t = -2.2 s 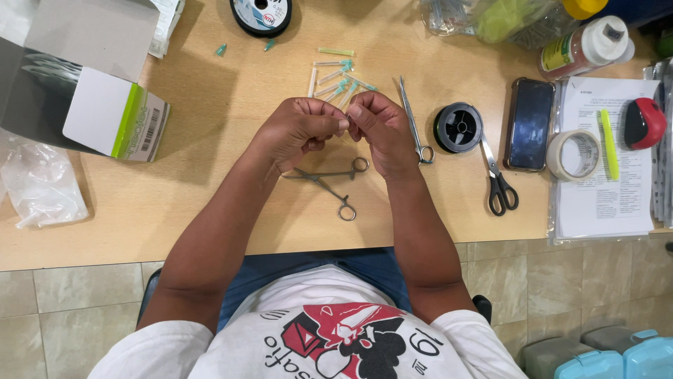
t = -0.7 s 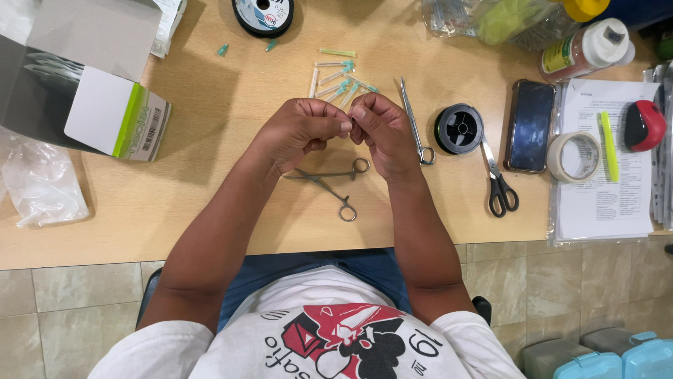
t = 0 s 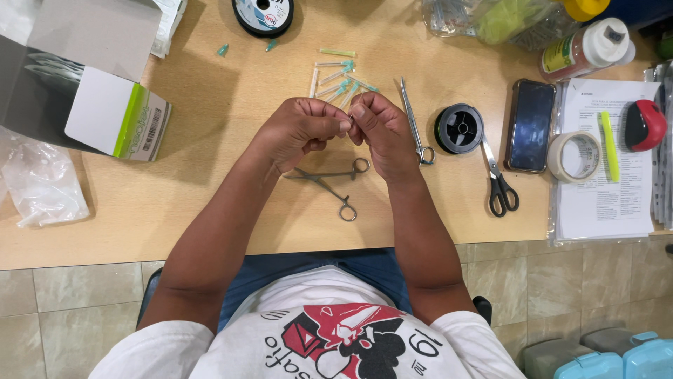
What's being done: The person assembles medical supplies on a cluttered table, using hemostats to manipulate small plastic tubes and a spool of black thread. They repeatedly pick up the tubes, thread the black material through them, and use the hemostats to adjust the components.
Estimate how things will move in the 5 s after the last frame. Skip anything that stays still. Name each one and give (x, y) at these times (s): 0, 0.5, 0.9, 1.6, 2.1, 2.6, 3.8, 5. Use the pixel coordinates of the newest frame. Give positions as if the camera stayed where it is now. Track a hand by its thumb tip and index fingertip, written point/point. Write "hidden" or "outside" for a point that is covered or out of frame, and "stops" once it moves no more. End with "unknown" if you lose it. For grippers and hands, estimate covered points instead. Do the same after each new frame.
curved steel hemostat: (327, 183) (327, 183) (327, 183) (327, 183) (327, 183) (329, 192) (369, 147) (370, 151)
thin yellow-green thread with needle: hidden (348, 128) (347, 127) (347, 124) (336, 107) (323, 89) hidden hidden
left hand: (347, 131)/(347, 123) (348, 124)/(349, 121) (350, 128)/(349, 123) (349, 129)/(348, 125) (324, 98)/(323, 89) (315, 87)/(317, 76) (357, 130)/(363, 120) (354, 133)/(363, 121)
right hand: (356, 105)/(352, 113) (356, 107)/(352, 110) (354, 109)/(349, 111) (353, 108)/(349, 115) (344, 162)/(346, 128) (361, 211)/(356, 182) (399, 191)/(348, 176) (395, 192)/(357, 192)

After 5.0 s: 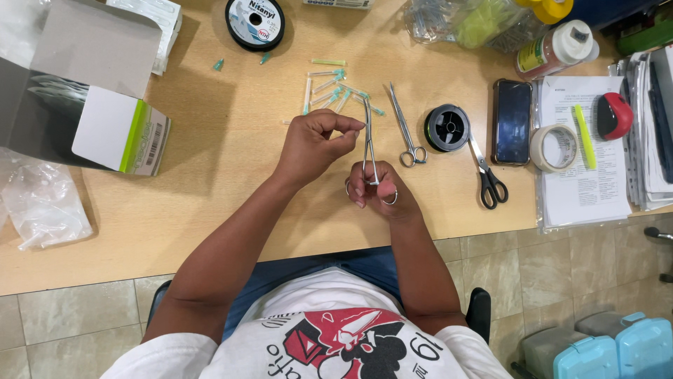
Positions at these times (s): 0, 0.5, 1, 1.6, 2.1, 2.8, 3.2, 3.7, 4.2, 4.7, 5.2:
right hand: (396, 190)/(358, 193) (374, 188)/(356, 194) (406, 187)/(349, 189) (412, 188)/(349, 192) (415, 181)/(356, 188) (414, 180)/(357, 188) (405, 173)/(361, 188) (405, 171)/(361, 190) (397, 174)/(361, 196) (402, 167)/(365, 194) (407, 172)/(361, 196)

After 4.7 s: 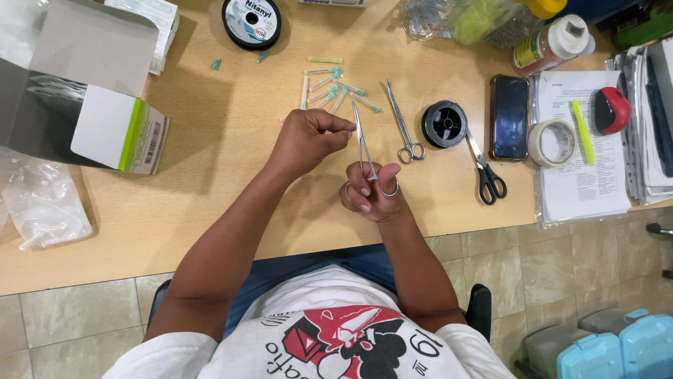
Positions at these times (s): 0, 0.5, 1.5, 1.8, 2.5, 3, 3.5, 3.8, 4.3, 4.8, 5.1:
curved steel hemostat: (364, 152) (363, 153) (336, 194) (330, 194) (361, 165) (360, 160) (357, 163) stops
thin yellow-green thread with needle: (355, 128) (356, 128) (334, 96) (335, 100) (337, 108) (341, 122) (342, 125) stops
left hand: (346, 140)/(355, 129) (346, 138)/(355, 127) (327, 105)/(329, 94) (328, 108)/(331, 99) (331, 115)/(334, 104) (339, 127)/(343, 117) (341, 133)/(344, 120) (340, 133)/(344, 120) (341, 138)/(347, 124) stops
right hand: (400, 163)/(363, 190) (404, 167)/(359, 193) (342, 237)/(352, 195) (346, 233)/(348, 179) (345, 205)/(364, 191) (345, 200)/(365, 189) (342, 200)/(358, 196) (344, 204)/(359, 197) (342, 203)/(359, 202) stops

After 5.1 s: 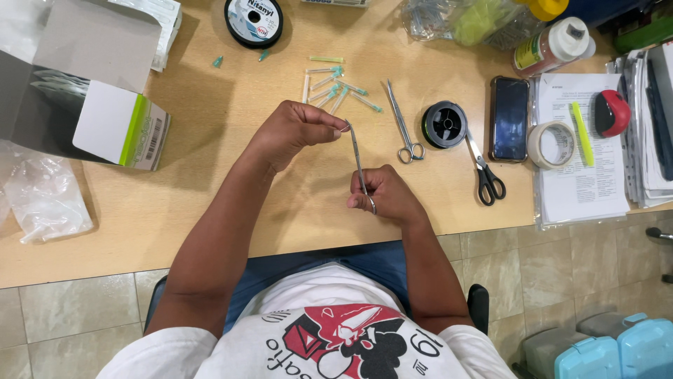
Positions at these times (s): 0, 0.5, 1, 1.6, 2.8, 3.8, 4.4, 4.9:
curved steel hemostat: (359, 166) (358, 168) (336, 188) (314, 179) stops
thin yellow-green thread with needle: (345, 127) (342, 124) (326, 99) hidden (322, 112) (324, 101) (336, 99) (342, 108)
left hand: (342, 140)/(347, 125) (336, 129)/(341, 117) (320, 105)/(326, 95) (324, 107)/(327, 97) (322, 121)/(323, 116) (321, 105)/(323, 96) (328, 115)/(335, 99) (335, 124)/(344, 111)
right hand: (344, 204)/(359, 202) (343, 214)/(355, 193) (353, 229)/(354, 174) (336, 158)/(336, 155) (326, 105)/(325, 107) (325, 102)/(319, 100) (341, 93)/(335, 93) (343, 93)/(341, 95)

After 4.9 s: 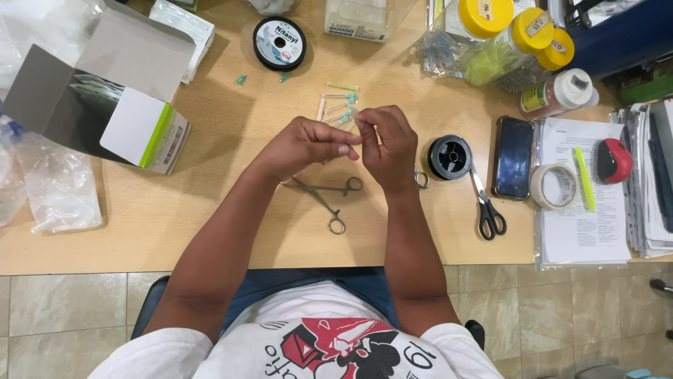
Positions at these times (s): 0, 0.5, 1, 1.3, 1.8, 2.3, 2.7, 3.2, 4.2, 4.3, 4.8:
thin yellow-green thread with needle: (355, 132) (352, 127) (352, 134) (340, 118) (335, 110) (336, 108) (350, 132) (344, 113) (337, 111) (344, 119) (342, 134)
left hand: (347, 146)/(356, 135) (344, 141)/(353, 126) (345, 148)/(355, 133) (332, 127)/(341, 111) (330, 121)/(338, 108) (335, 116)/(340, 100) (341, 145)/(351, 135) (345, 123)/(351, 115) (340, 124)/(340, 111) (344, 133)/(344, 120) (343, 151)/(345, 140)
right hand: (358, 119)/(355, 120) (356, 119)/(352, 121) (358, 120)/(356, 118) (349, 122)/(347, 123) (347, 125)/(343, 126) (341, 127)/(341, 128) (358, 116)/(356, 118) (358, 118)/(352, 122) (359, 125)/(360, 111) (359, 123)/(366, 94) (340, 147)/(345, 111)

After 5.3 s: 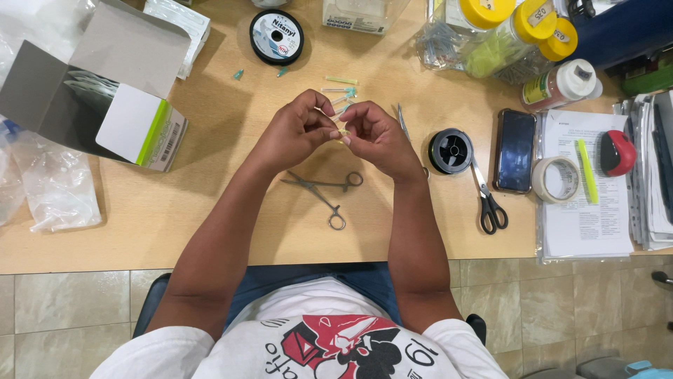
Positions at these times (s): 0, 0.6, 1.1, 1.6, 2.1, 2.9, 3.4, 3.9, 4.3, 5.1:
left hand: (337, 136)/(335, 115) (333, 134)/(336, 118) (344, 134)/(344, 118) (338, 130)/(341, 122) (337, 127)/(335, 125) (335, 130)/(333, 123) (336, 130)/(333, 125) (330, 130)/(326, 122) (322, 133)/(318, 121) (321, 124)/(321, 117)
right hand: (342, 142)/(344, 118) (338, 129)/(339, 123) (344, 121)/(344, 121) (344, 120)/(344, 120) (344, 118)/(344, 118) (341, 119)/(342, 121) (326, 136)/(325, 114) (332, 125)/(329, 119) (342, 118)/(341, 115) (347, 116)/(347, 116)

